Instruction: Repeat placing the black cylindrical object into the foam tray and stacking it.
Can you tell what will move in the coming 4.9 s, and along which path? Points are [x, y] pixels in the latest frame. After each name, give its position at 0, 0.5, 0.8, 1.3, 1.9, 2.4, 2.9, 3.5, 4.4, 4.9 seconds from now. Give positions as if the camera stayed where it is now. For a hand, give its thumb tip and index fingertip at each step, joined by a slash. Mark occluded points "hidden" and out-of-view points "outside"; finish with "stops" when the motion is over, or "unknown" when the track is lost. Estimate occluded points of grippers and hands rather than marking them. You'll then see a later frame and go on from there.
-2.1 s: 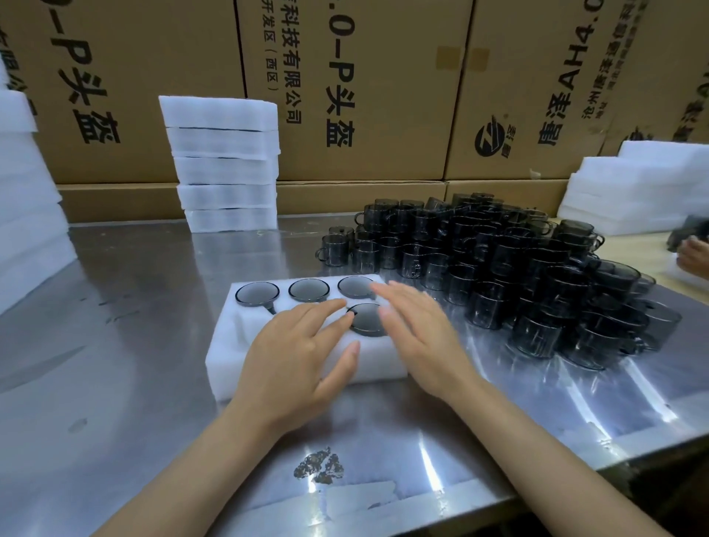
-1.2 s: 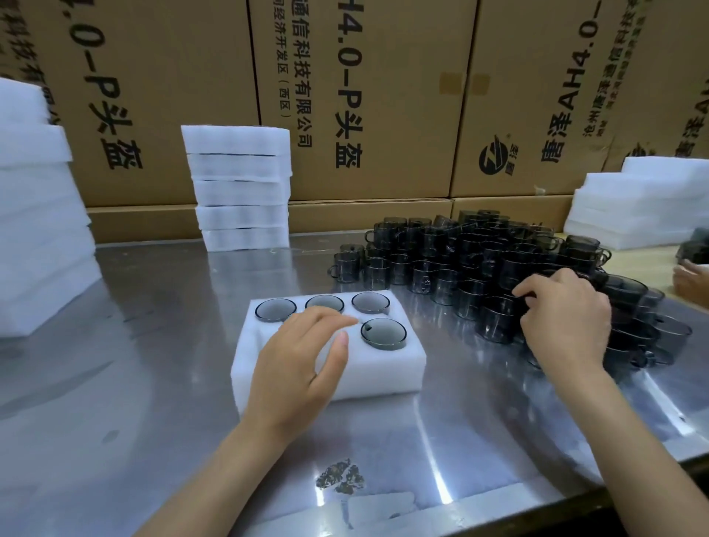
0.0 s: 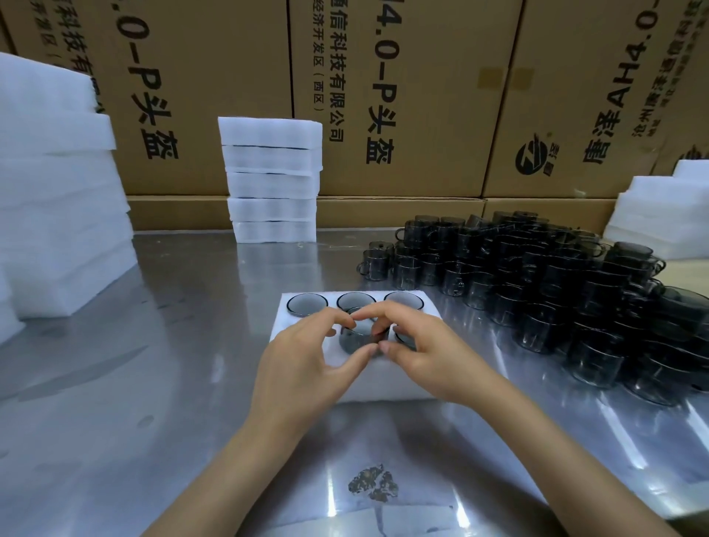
smoky black glass mug: [539, 328] [539, 328] [539, 328] [539, 328] [507, 325] [450, 295] [297, 321] [300, 331] [302, 339] [306, 342]
left hand: [376, 348]/[356, 326] [362, 358]/[363, 325] [361, 364]/[360, 336] [312, 322]/[323, 311] [313, 322]/[325, 319] [268, 301]/[292, 287] [251, 297]/[288, 287] [246, 295]/[284, 295] [266, 331]/[293, 310] [275, 352]/[297, 337]
right hand: [381, 341]/[348, 316] [367, 349]/[349, 310] [365, 347]/[348, 309] [499, 325]/[513, 303] [476, 330]/[511, 306] [440, 313]/[446, 254] [309, 345]/[297, 270] [312, 344]/[297, 282] [319, 339]/[302, 297] [312, 349]/[297, 318]

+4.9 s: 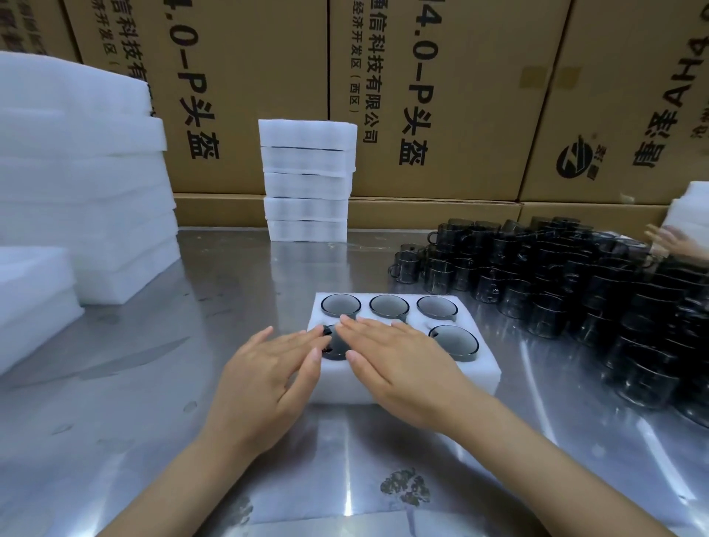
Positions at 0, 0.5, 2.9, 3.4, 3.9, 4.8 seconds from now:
white foam tray: [399, 350] [399, 350] hidden hidden hidden [308, 107]
left hand: [313, 350]/[333, 337] [310, 341]/[308, 328] unknown
right hand: [347, 349]/[332, 318] [485, 318]/[477, 320] unknown

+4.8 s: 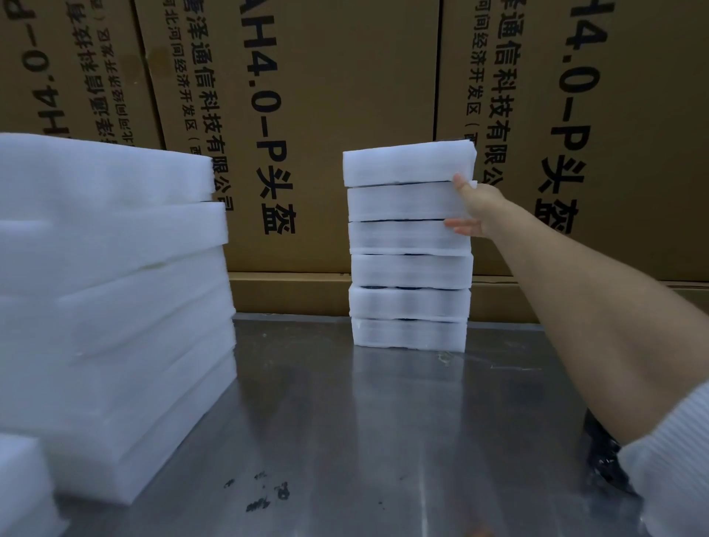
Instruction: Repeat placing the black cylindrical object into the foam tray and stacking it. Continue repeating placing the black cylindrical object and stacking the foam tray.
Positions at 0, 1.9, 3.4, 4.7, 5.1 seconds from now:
white foam tray: [20, 476] hidden outside hidden hidden

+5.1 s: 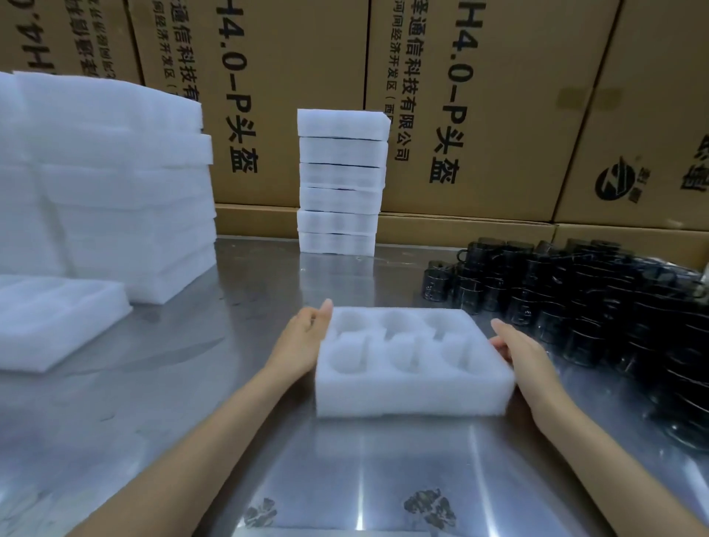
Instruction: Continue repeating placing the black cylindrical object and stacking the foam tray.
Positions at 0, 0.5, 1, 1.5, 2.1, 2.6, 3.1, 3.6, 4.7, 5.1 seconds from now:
smoky black glass mug: [494, 297] [494, 297] [470, 298] [473, 307] [371, 289] [356, 312] [357, 315] [356, 323] stops
smoky black glass mug: hidden hidden hidden hidden [513, 306] [513, 306] [513, 306] [513, 306] [513, 306] [496, 310]
left hand: [329, 298]/[331, 333] [326, 302]/[339, 307] [327, 312]/[334, 304] [329, 315]/[341, 309] [323, 312]/[340, 309] [323, 313]/[342, 311] [321, 314]/[341, 312] [324, 304]/[346, 288] [308, 293]/[327, 294] [307, 296]/[326, 295]
right hand: [490, 321]/[486, 352] [479, 314]/[482, 299] [463, 307]/[477, 298] [474, 321]/[483, 319] [352, 300]/[373, 266] [339, 323]/[357, 286] [340, 326]/[358, 287] [373, 332]/[357, 287] [502, 311]/[516, 307] [492, 292]/[492, 280]

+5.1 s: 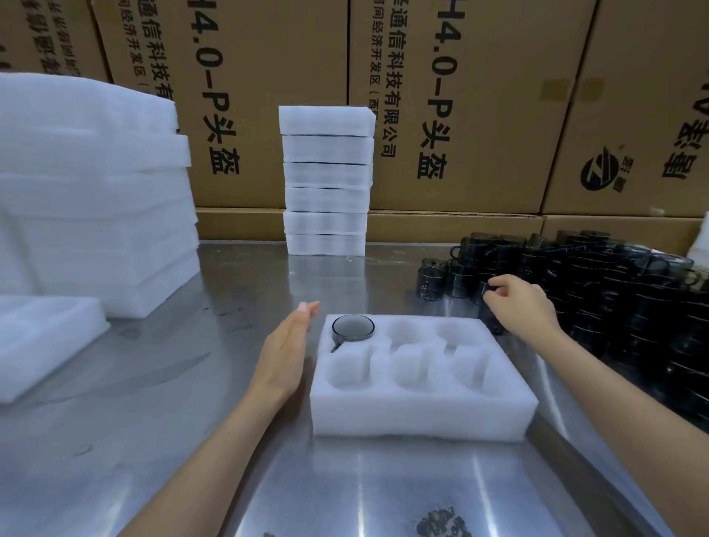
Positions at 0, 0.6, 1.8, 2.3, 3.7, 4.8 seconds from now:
smoky black glass mug: [498, 309] [500, 298] [407, 321] [406, 329] stops
smoky black glass mug: [548, 318] [548, 318] [548, 318] [548, 318] [530, 343] [531, 343]
left hand: [300, 304]/[319, 300] [301, 303]/[318, 298] [321, 310]/[333, 302] [393, 314]/[410, 289] [338, 308]/[347, 294] [336, 307]/[348, 294]
right hand: [490, 289]/[489, 276] [483, 283]/[509, 279] [387, 307]/[398, 284] [415, 322]/[403, 288] [509, 321]/[545, 310] [522, 315]/[545, 319]

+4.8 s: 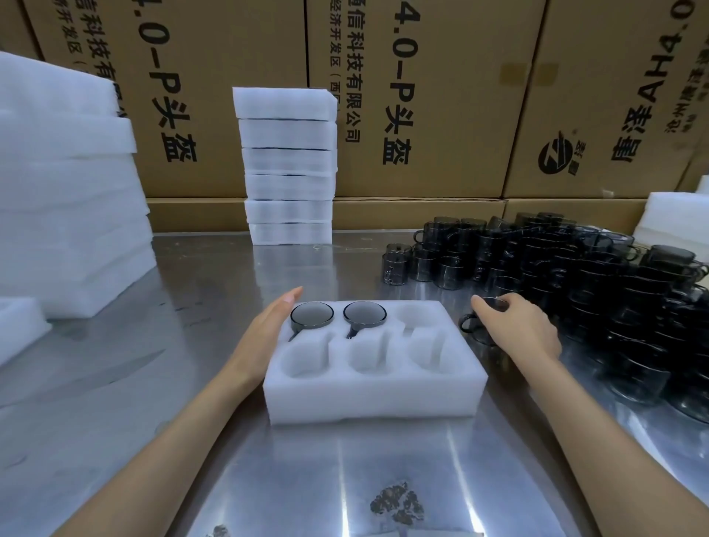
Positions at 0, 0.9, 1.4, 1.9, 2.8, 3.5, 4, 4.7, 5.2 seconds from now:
smoky black glass mug: [486, 321] [422, 301] [423, 309] [420, 318] stops
smoky black glass mug: [504, 290] [504, 290] [504, 290] [504, 290] [505, 299] [483, 293] [438, 332] [438, 341] [434, 349]
left hand: [292, 295]/[307, 281] [297, 294]/[310, 283] [308, 280]/[323, 265] [389, 313]/[411, 303] [391, 301]/[412, 309] [389, 301]/[398, 326] [402, 342]/[420, 306] [404, 352]/[429, 312] [397, 368]/[425, 336]
right hand: [478, 294]/[501, 298] [405, 291]/[414, 268] [412, 286]/[411, 273] [417, 315]/[400, 296] [475, 297]/[493, 306] [453, 293]/[488, 282] [402, 345]/[427, 301] [400, 354]/[424, 327] [427, 345]/[411, 303]

